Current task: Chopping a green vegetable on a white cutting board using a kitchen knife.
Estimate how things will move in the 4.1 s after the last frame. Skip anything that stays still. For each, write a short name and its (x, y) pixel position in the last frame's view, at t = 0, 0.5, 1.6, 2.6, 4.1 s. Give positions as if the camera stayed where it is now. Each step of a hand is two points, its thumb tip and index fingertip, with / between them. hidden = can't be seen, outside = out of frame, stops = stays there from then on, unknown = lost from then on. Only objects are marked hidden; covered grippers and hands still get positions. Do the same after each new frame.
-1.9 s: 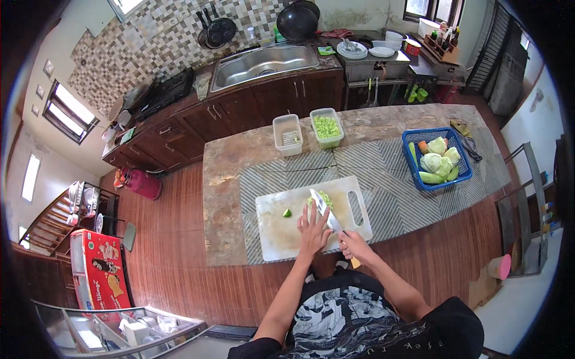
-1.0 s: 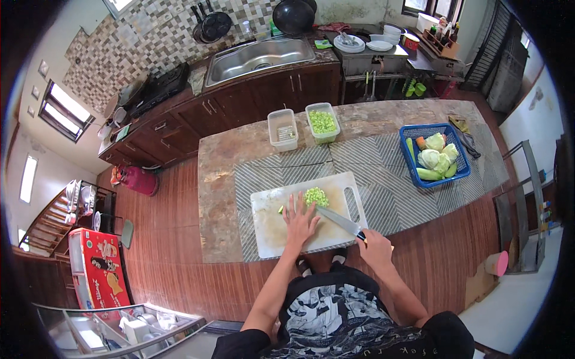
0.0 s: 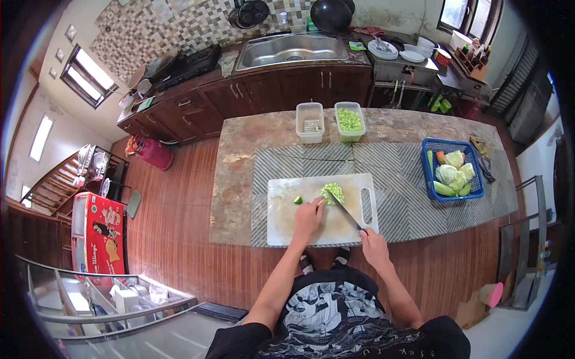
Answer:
kitchen knife: (349, 217) (355, 214) (349, 219) (333, 227) (352, 222)
green cucumber end piece: (298, 200) (298, 200) (303, 212) (300, 213) (297, 209)
left hand: (321, 205)/(320, 202) (332, 205)/(328, 193) (306, 217)/(304, 206) (303, 213)/(299, 205) (302, 210)/(289, 201)
right hand: (361, 232)/(363, 236) (365, 228)/(367, 232) (359, 232)/(362, 236) (345, 239)/(349, 242) (359, 233)/(362, 235)

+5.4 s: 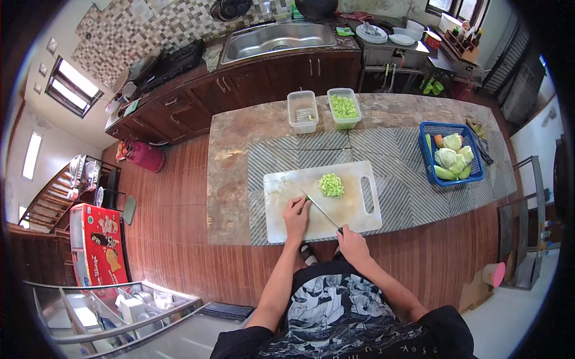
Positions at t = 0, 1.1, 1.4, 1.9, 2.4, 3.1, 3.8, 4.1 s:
kitchen knife: (332, 221) (319, 208) (327, 218) (339, 229) (345, 227) (349, 224) (346, 212) (345, 216)
green cucumber end piece: (303, 200) (306, 200) (304, 199) (301, 204) (304, 204) (315, 204) (307, 196) (307, 196)
round cucumber slice: hidden hidden hidden (310, 204) (310, 204) (305, 200) (299, 196) (315, 202)
left hand: (309, 202)/(306, 196) (308, 203)/(305, 197) (307, 202)/(305, 196) (303, 206)/(301, 198) (307, 205)/(307, 198) (315, 206)/(313, 204) (297, 201)/(295, 200) (317, 205)/(315, 202)
right hand: (337, 234)/(345, 234) (318, 213)/(324, 213) (330, 228)/(336, 227) (349, 243)/(357, 242) (357, 242)/(365, 241) (357, 238)/(365, 239) (354, 226)/(360, 228) (351, 229)/(357, 233)

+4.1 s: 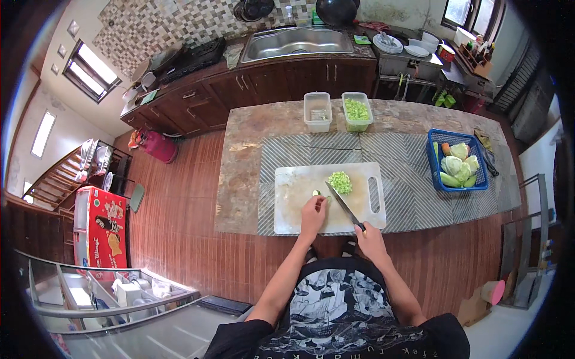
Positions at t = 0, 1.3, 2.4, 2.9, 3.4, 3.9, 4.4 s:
green cucumber end piece: (315, 193) (315, 193) (320, 181) (315, 182) (309, 183) stops
round cucumber slice: (323, 198) hidden (325, 206) (325, 206) (312, 209) stops
left hand: (324, 201)/(322, 199) (328, 210)/(329, 200) (321, 186)/(320, 177) (316, 193)/(316, 184) (317, 216)/(316, 212) stops

